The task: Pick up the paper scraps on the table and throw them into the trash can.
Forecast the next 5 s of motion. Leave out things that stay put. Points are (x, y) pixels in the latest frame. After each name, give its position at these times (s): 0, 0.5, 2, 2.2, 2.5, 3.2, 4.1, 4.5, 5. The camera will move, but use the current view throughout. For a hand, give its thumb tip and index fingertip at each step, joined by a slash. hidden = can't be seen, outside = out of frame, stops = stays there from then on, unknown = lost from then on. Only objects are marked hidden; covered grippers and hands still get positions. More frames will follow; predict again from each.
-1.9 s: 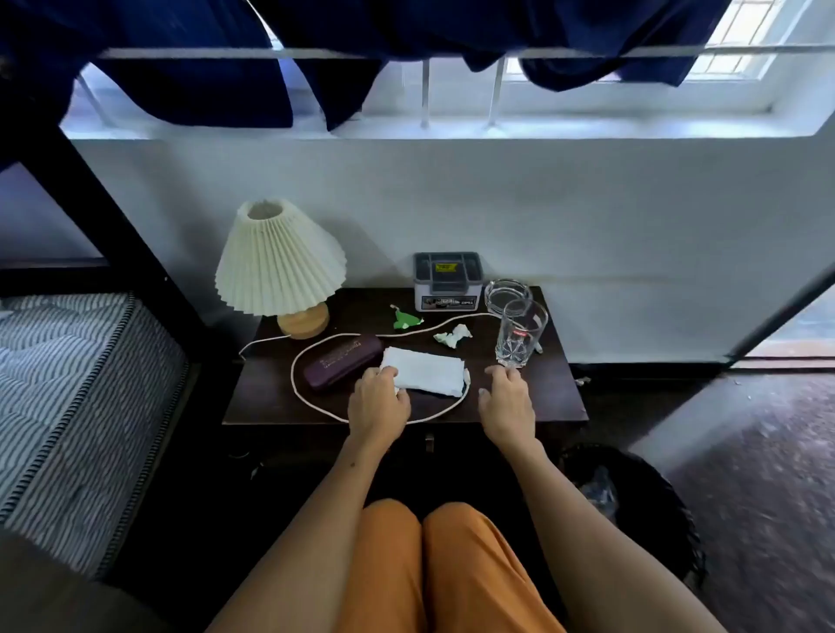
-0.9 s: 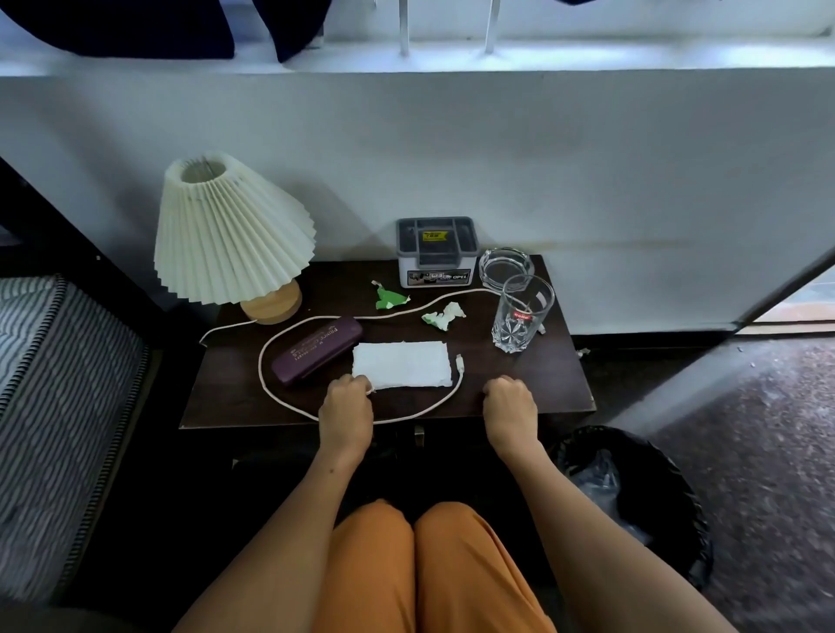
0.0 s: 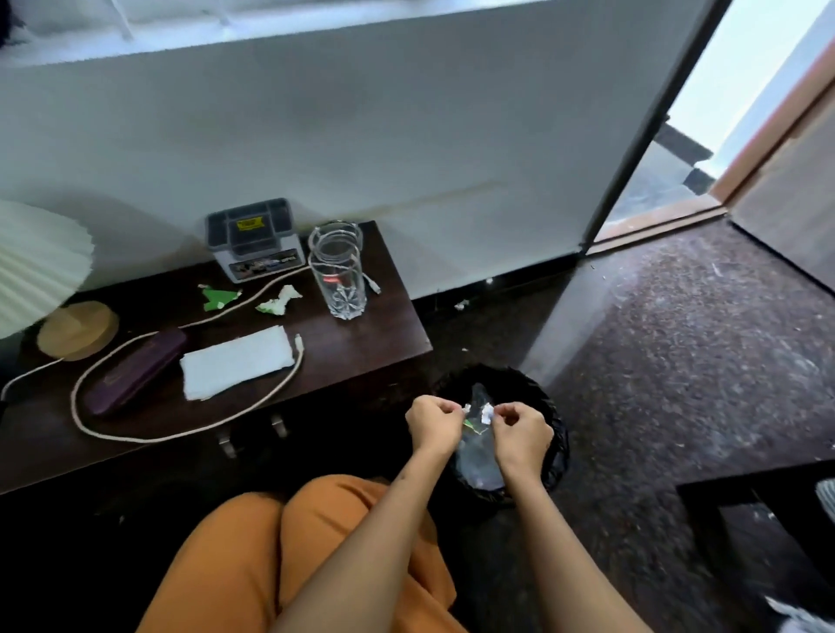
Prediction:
small white paper scrap: (487, 414) (500, 449) hidden hidden hidden hidden hidden hidden hidden
green paper scrap: (218, 298) (218, 298) (218, 298) (218, 298) (218, 295) (214, 299) (431, 379) (472, 436) (478, 446)
crumpled pale green paper scrap: (278, 300) (278, 300) (278, 300) (278, 300) (272, 306) (271, 319) (453, 376) (490, 438) hidden
left hand: (459, 411)/(466, 414) (473, 445)/(483, 449) (176, 341)/(172, 330) (191, 326)/(185, 314) (203, 315)/(208, 291) (200, 301)/(206, 286) (429, 379)/(431, 372) (455, 430)/(472, 433) (459, 429)/(473, 428)
right hand: (493, 411)/(491, 413) (511, 455)/(506, 447) (248, 317)/(255, 299) (252, 322)/(264, 304) (256, 315)/(268, 293) (278, 309)/(273, 310) (461, 381)/(459, 371) (501, 435)/(494, 429) (506, 431)/(512, 424)

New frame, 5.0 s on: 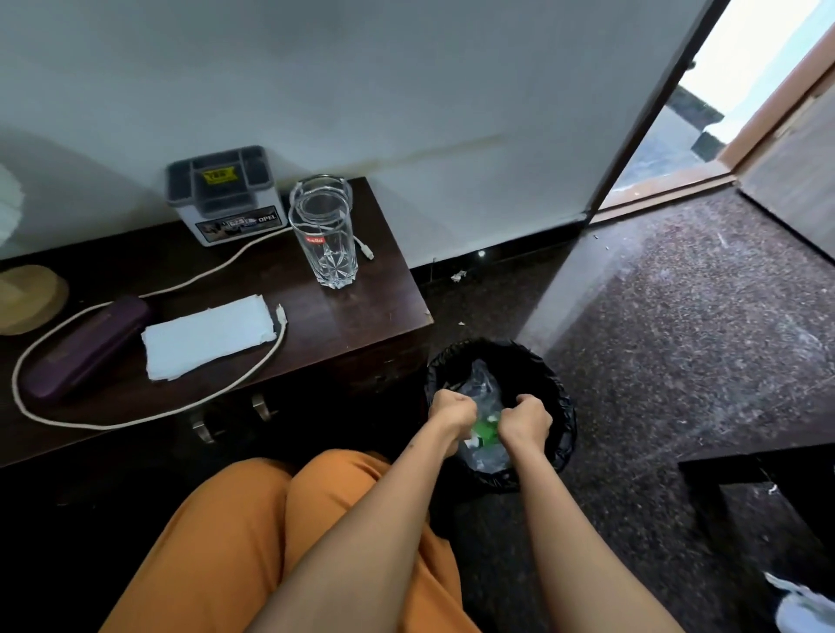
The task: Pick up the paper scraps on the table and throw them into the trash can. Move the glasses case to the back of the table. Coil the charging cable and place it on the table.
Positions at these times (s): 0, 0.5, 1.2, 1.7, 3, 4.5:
purple glasses case: (86, 348) (86, 348) (86, 348) (51, 349) (19, 242) outside
white charging cable: (16, 378) (16, 378) (16, 378) (16, 378) (16, 378) outside
left hand: (463, 411)/(479, 409) (351, 343)/(352, 339) outside (13, 372)/(5, 386) (84, 279)/(66, 257) (226, 375)/(203, 363)
right hand: (514, 412)/(520, 405) (410, 332)/(422, 322) (84, 312)/(103, 297) (95, 320)/(113, 291) (146, 278)/(145, 241) (198, 293)/(192, 283)

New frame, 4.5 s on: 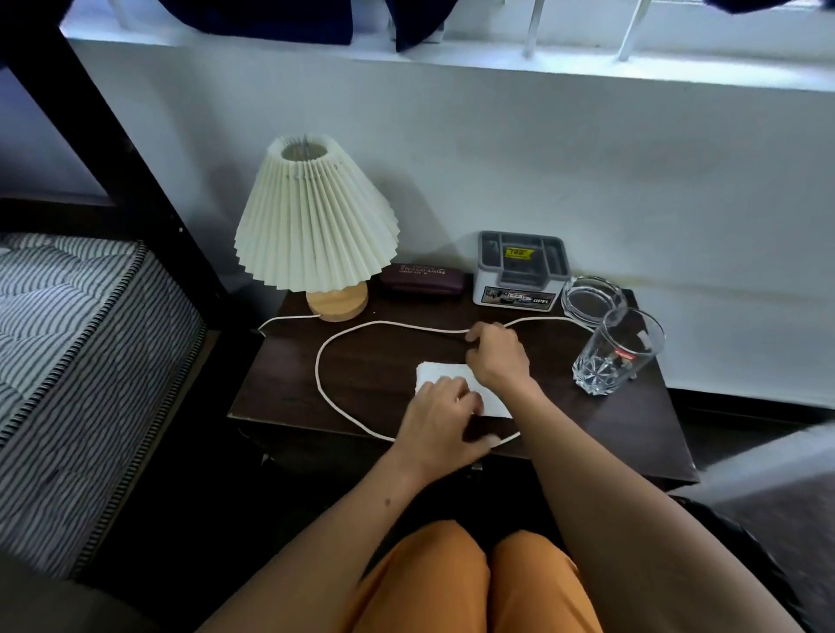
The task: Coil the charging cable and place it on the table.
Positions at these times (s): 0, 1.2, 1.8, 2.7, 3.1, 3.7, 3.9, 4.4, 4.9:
white charging cable: (318, 365) (442, 295) (510, 229) outside outside hidden hidden hidden outside
left hand: (492, 441)/(472, 418) (451, 383)/(455, 380) (465, 195)/(474, 174) outside unknown
right hand: (479, 350)/(470, 336) (563, 203)/(551, 201) (617, 242)/(614, 252) outside outside outside outside outside outside

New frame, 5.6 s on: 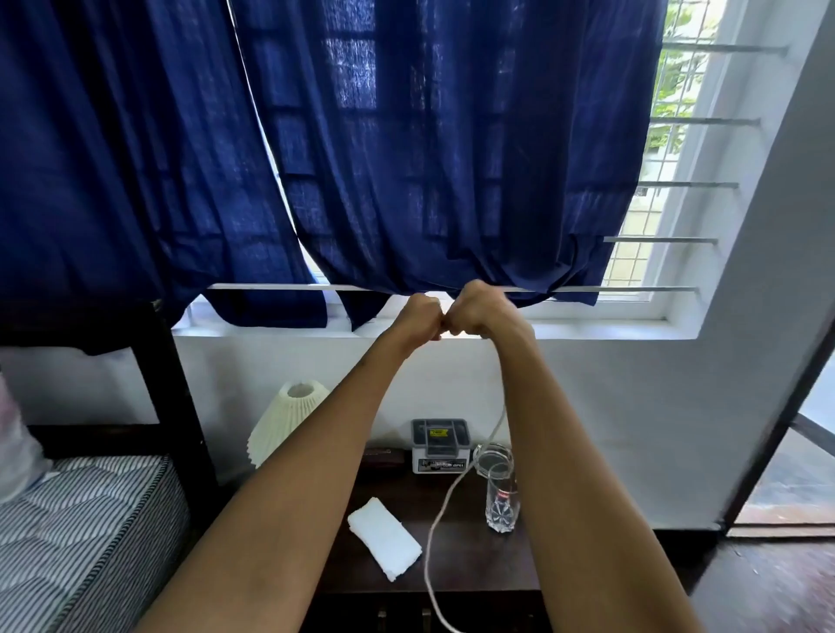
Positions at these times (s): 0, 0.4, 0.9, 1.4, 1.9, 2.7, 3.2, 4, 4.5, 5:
white charging cable: (500, 418) (433, 319) (454, 304) (421, 301) (420, 301) (402, 298) (400, 318) (398, 314) (381, 329) (408, 353)
left hand: (436, 318)/(444, 322) (440, 301)/(465, 313) (454, 276)/(474, 275) (413, 273)/(424, 270) (425, 287)/(448, 301) (395, 283)/(403, 274) (396, 309)/(409, 317) (387, 293)/(406, 293) (372, 300)/(385, 312) (408, 302)/(439, 358)
right hand: (455, 328)/(456, 324) (445, 290)/(453, 286) (455, 304)/(454, 289) (436, 325)/(438, 329) (439, 269)/(437, 261) (413, 335)/(403, 343) (414, 296)/(419, 296) (414, 349)/(400, 348) (399, 337)/(398, 337) (417, 326)/(416, 315)

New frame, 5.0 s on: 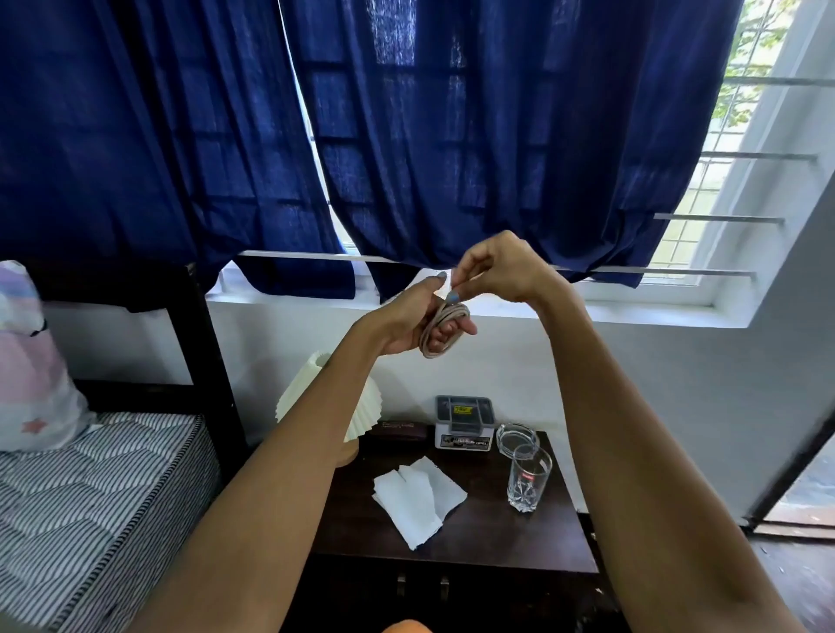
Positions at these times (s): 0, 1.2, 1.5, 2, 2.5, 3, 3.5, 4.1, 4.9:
white charging cable: (444, 329) (423, 329) (422, 335) (423, 339) (422, 330) (420, 341) (418, 342) (414, 351) (417, 357)
left hand: (446, 275)/(475, 335) (402, 283)/(416, 311) (401, 290)/(414, 320) (405, 293)/(416, 324) (447, 300)/(424, 317) (440, 315)/(426, 330) (434, 329)/(423, 335) (434, 338)/(422, 343) (426, 339)/(424, 347)
right hand: (454, 300)/(454, 289) (432, 326)/(430, 319) (432, 330)/(426, 324) (432, 336)/(431, 341) (442, 324)/(438, 331) (443, 331)/(432, 332) (445, 339)/(426, 333) (438, 345)/(426, 339) (434, 339)/(430, 335)

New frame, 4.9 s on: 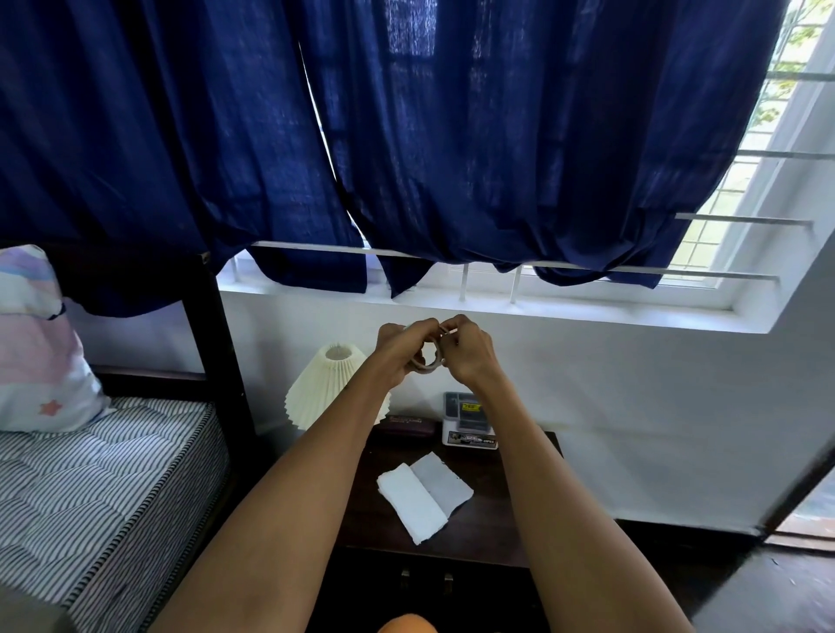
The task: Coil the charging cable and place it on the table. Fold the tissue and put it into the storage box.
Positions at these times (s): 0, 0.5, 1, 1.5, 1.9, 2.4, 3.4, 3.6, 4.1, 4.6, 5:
white charging cable: (428, 352) (427, 352) (425, 350) (424, 350) (423, 366) (392, 437) (340, 474) stops
left hand: (438, 334)/(435, 342) (445, 337)/(436, 344) (436, 330)/(430, 338) (427, 329)/(425, 337) (425, 341)/(420, 354) (380, 436)/(383, 429) (329, 482)/(322, 476) (324, 478)/(316, 474) (362, 493)/(353, 490) (397, 503)/(391, 508) (395, 500)/(404, 500)
right hand: (446, 335)/(442, 330) (446, 342)/(444, 356) (439, 337)/(439, 350) (439, 342)/(436, 340) (447, 365)/(433, 364) (404, 432)/(400, 433) (343, 484)/(339, 468) (340, 484)/(340, 470) (444, 475)/(461, 473) (444, 497)/(448, 497) (437, 525)/(423, 525)

